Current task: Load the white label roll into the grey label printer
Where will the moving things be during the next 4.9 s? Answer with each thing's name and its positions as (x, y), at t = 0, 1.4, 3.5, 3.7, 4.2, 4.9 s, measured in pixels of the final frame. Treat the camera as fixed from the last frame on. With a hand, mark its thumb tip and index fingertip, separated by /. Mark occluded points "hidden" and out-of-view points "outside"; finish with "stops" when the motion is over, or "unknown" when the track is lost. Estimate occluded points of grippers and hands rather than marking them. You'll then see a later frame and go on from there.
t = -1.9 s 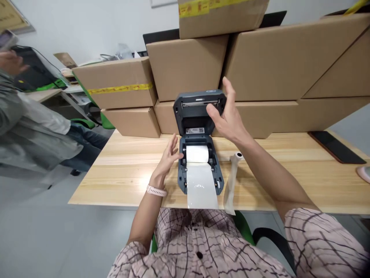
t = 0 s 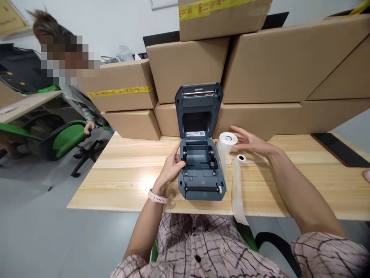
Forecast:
grey label printer: (198, 140) (198, 140) (198, 140) (199, 142) (200, 162) (200, 166)
small white paper roll: (240, 161) (194, 162) (198, 162) stops
left hand: (184, 163)/(181, 143) (187, 163)/(182, 143) (190, 161)/(179, 146) (173, 164)/(167, 151) (191, 174)/(177, 155) (206, 212)/(201, 218)
right hand: (236, 148)/(231, 128) (198, 179)/(194, 177) (226, 89)/(220, 76) (234, 88)/(211, 90) (217, 185)/(206, 176) (219, 191)/(206, 173)

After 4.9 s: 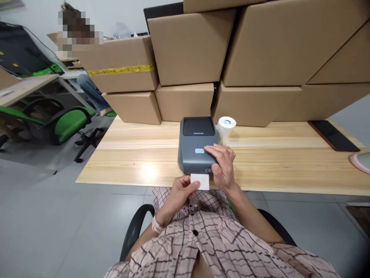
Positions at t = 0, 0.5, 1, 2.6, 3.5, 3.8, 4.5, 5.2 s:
grey label printer: (198, 144) (198, 144) (198, 129) (197, 120) stops
large white label roll: (226, 127) (226, 127) (226, 127) (226, 127) (199, 135) (197, 139) stops
small white paper roll: (196, 142) (196, 142) (196, 142) hidden (237, 139) stops
left hand: (201, 182)/(197, 189) (171, 168)/(178, 178) (191, 136)/(183, 122) (186, 143)/(178, 120) (186, 143)/(176, 121) (186, 143)/(176, 120) (187, 142)/(179, 122) (194, 161)/(177, 141)
right hand: (214, 163)/(203, 149) (200, 164)/(198, 151) (226, 71)/(213, 57) unknown

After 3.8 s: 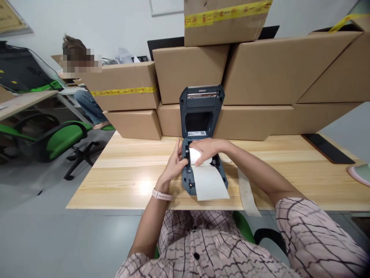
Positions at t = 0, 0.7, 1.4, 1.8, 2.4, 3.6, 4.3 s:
grey label printer: (201, 137) (201, 137) (201, 137) (200, 138) (203, 161) (204, 163) (207, 157)
left hand: (189, 160)/(178, 137) (190, 159)/(181, 138) (201, 181)/(180, 159) (203, 188)/(179, 162) (194, 173)/(179, 154) (177, 190)/(182, 191) (181, 173)/(176, 150)
right hand: (196, 166)/(191, 152) (196, 206)/(192, 182) (232, 141)/(224, 125) (228, 85)/(210, 84) (222, 182)/(211, 166) (222, 185)/(219, 160) (229, 185)/(226, 145)

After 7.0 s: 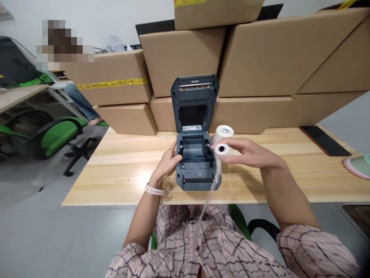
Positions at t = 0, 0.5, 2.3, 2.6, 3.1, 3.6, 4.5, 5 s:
grey label printer: (195, 134) (195, 134) (195, 134) (197, 153) (196, 158) (198, 159) (198, 149) (195, 133)
small white paper roll: (224, 151) hidden (194, 156) stops
left hand: (182, 157)/(182, 139) (183, 157)/(180, 139) (175, 141)/(180, 142) (162, 144)/(162, 133) (188, 167)/(176, 150) (202, 201)/(197, 214) (181, 146)/(174, 134) (188, 155)/(179, 134)

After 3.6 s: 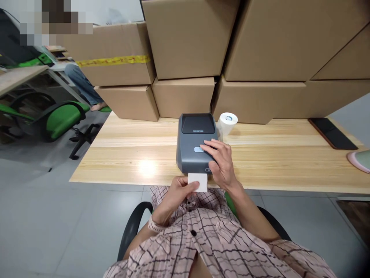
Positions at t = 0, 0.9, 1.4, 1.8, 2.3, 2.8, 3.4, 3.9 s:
grey label printer: (198, 143) (199, 131) (197, 118) stops
large white label roll: (227, 124) (227, 124) (227, 124) (227, 124) (227, 124) (226, 122) (200, 129) (195, 136)
small white paper roll: (195, 142) (195, 142) (195, 140) (194, 142) (249, 138) (238, 142) stops
left hand: (200, 183)/(194, 195) (182, 131)/(176, 119) (188, 140)/(180, 119) (183, 142)/(175, 118) (185, 141)/(176, 119) stops
right hand: (211, 164)/(200, 148) (211, 117)/(221, 72) (195, 132)/(194, 135) (197, 143)/(185, 140) (243, 144)/(242, 139) (234, 131)/(229, 114) (205, 142)/(196, 128) (193, 148)/(193, 134)

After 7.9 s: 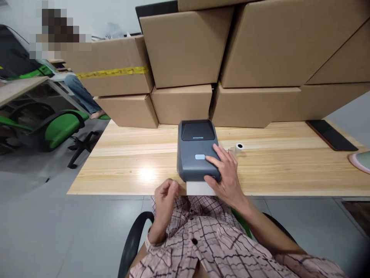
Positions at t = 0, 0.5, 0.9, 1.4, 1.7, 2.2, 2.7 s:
grey label printer: (198, 150) (200, 148) (200, 133) (197, 125) stops
large white label roll: (196, 142) (196, 142) (196, 142) (196, 142) (197, 144) (239, 118) (224, 129)
left hand: (176, 179)/(180, 190) (177, 174)/(176, 154) (179, 132)/(172, 117) (184, 148)/(182, 129) (182, 149)/(182, 134) stops
right hand: (204, 175)/(206, 156) (221, 183)/(222, 153) (210, 109)/(239, 67) (193, 140)/(181, 118) (195, 151)/(179, 128) (236, 128)/(233, 91) (225, 132)/(222, 113)

